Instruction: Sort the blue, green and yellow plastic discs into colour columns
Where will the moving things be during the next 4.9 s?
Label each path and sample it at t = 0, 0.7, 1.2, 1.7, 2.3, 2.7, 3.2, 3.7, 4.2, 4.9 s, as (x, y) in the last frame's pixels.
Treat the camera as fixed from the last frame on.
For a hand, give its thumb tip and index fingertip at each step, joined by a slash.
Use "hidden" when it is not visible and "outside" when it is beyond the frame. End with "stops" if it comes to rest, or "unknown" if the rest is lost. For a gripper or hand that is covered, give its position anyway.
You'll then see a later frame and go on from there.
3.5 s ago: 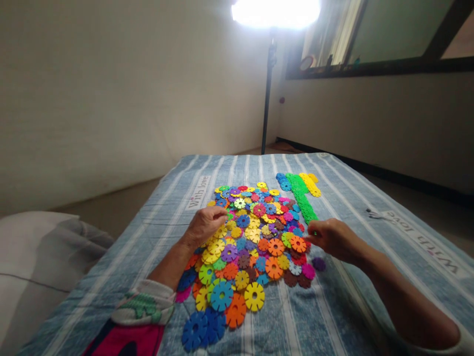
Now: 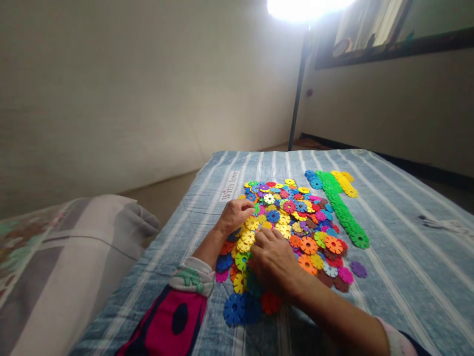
yellow plastic disc: hidden (282, 210) (284, 205) (299, 194) (348, 179) (343, 179) (345, 186) stops
left hand: (254, 210)/(255, 211) (266, 212)/(267, 213) (276, 214)/(278, 216) (278, 212)/(278, 215) (235, 197)/(234, 198) (237, 197)/(236, 199) (236, 197)/(234, 197) (240, 203)/(241, 198) (243, 205)/(244, 201) (244, 205)/(245, 201)
right hand: (252, 257)/(255, 259) (280, 213)/(279, 223) (281, 212)/(278, 217) (294, 208)/(290, 211) (343, 186)/(339, 188) (341, 186)/(336, 186) (338, 183)/(335, 184) (280, 212)/(281, 217) (260, 225)/(262, 224) (258, 231)/(260, 230)

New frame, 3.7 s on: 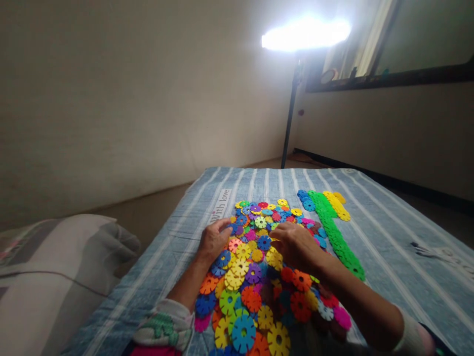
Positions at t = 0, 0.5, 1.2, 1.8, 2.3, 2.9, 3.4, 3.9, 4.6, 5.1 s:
green plastic disc: hidden hidden hidden (263, 235) (264, 230) (265, 224) (266, 228) (270, 226) hidden hidden
right hand: (274, 242)/(275, 247) (253, 257)/(255, 254) (250, 265)/(253, 262) (266, 238)/(266, 242) (267, 235)/(269, 239) (264, 232)/(266, 231) (268, 227)/(274, 237) (273, 224)/(271, 228) (262, 215)/(265, 220) (260, 220)/(262, 219)

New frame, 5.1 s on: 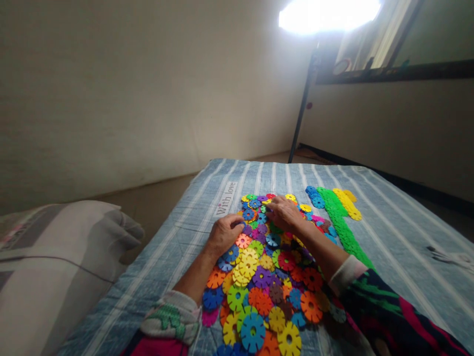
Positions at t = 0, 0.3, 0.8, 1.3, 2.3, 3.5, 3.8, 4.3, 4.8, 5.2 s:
green plastic disc: hidden hidden hidden (277, 226) (285, 218) outside outside outside outside outside
green plastic disc: hidden hidden hidden (277, 225) (284, 216) (363, 307) (356, 352) outside (345, 353) outside
right hand: (267, 214)/(269, 213) (271, 214)/(276, 215) (275, 206)/(275, 214) (282, 222)/(284, 229) (287, 218)/(287, 224) (342, 313)/(334, 309) (342, 353)/(325, 346) (356, 347)/(335, 342) (336, 347)/(320, 337) outside/(315, 334)

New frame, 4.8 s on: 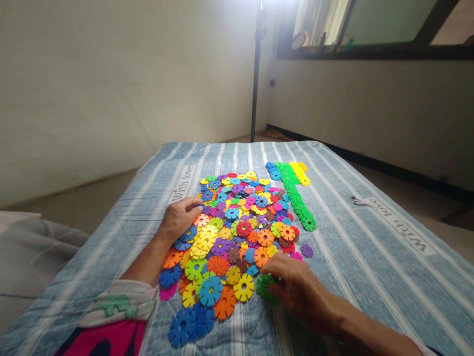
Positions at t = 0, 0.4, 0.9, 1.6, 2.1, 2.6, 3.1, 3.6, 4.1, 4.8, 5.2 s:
green plastic disc: (273, 293) (271, 291) (269, 287) (313, 222) (310, 224) (311, 226) (311, 227) (311, 229) stops
green plastic disc: (266, 287) (268, 287) (266, 285) (310, 220) (309, 221) (309, 223) stops
right hand: (276, 287)/(263, 284) (283, 290)/(256, 282) (279, 289)/(263, 294) (323, 229)/(304, 229) (320, 228)/(302, 223) (317, 231)/(309, 221) (316, 233)/(310, 226) (292, 244)/(289, 246) (218, 260)/(223, 257) (204, 250)/(211, 237) (211, 237)/(212, 237)

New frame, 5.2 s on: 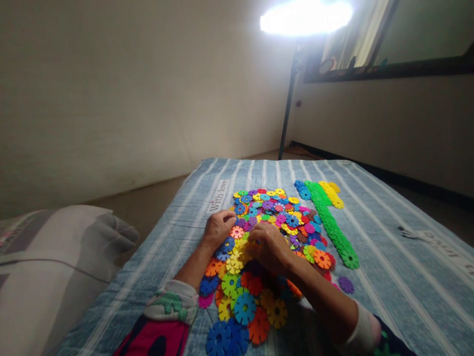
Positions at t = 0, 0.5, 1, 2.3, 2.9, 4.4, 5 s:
yellow plastic disc: (245, 251) (256, 243) (278, 220) (338, 202) stops
yellow plastic disc: (245, 253) (256, 246) (265, 230) (268, 227) (292, 234) (344, 202) (342, 204)
left hand: (235, 219)/(237, 217) (240, 217)/(239, 218) (263, 232)/(262, 237) (262, 229)/(260, 232) (286, 237)/(286, 244) (256, 218)/(253, 221) (233, 211)/(234, 212)
right hand: (247, 247)/(248, 248) (260, 240)/(259, 246) (282, 221)/(284, 230) (345, 200)/(340, 195) (300, 244)/(297, 250) (347, 202)/(341, 201) (329, 205)/(327, 207)

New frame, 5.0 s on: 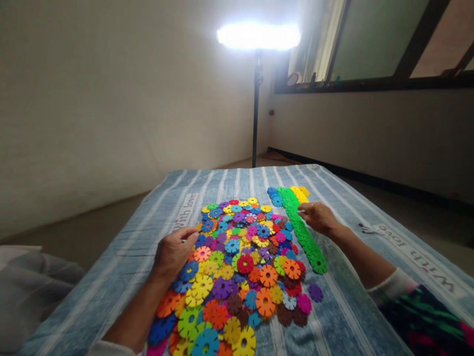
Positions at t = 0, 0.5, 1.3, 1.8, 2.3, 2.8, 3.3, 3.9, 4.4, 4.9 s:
yellow plastic disc: hidden hidden (230, 237) (228, 237) (273, 219) (304, 205) (304, 205) (309, 214) stops
left hand: (197, 235)/(199, 235) (195, 237)/(197, 237) (195, 239)/(200, 241) (206, 240)/(209, 237) (213, 242)/(214, 236) (214, 241)/(214, 236) (213, 242)/(214, 237) (210, 245)/(208, 245) (205, 245)/(208, 244) (209, 243)/(208, 243)
right hand: (300, 213)/(298, 215) (245, 238)/(248, 240) (235, 241)/(240, 240) (238, 237)/(238, 242) unknown

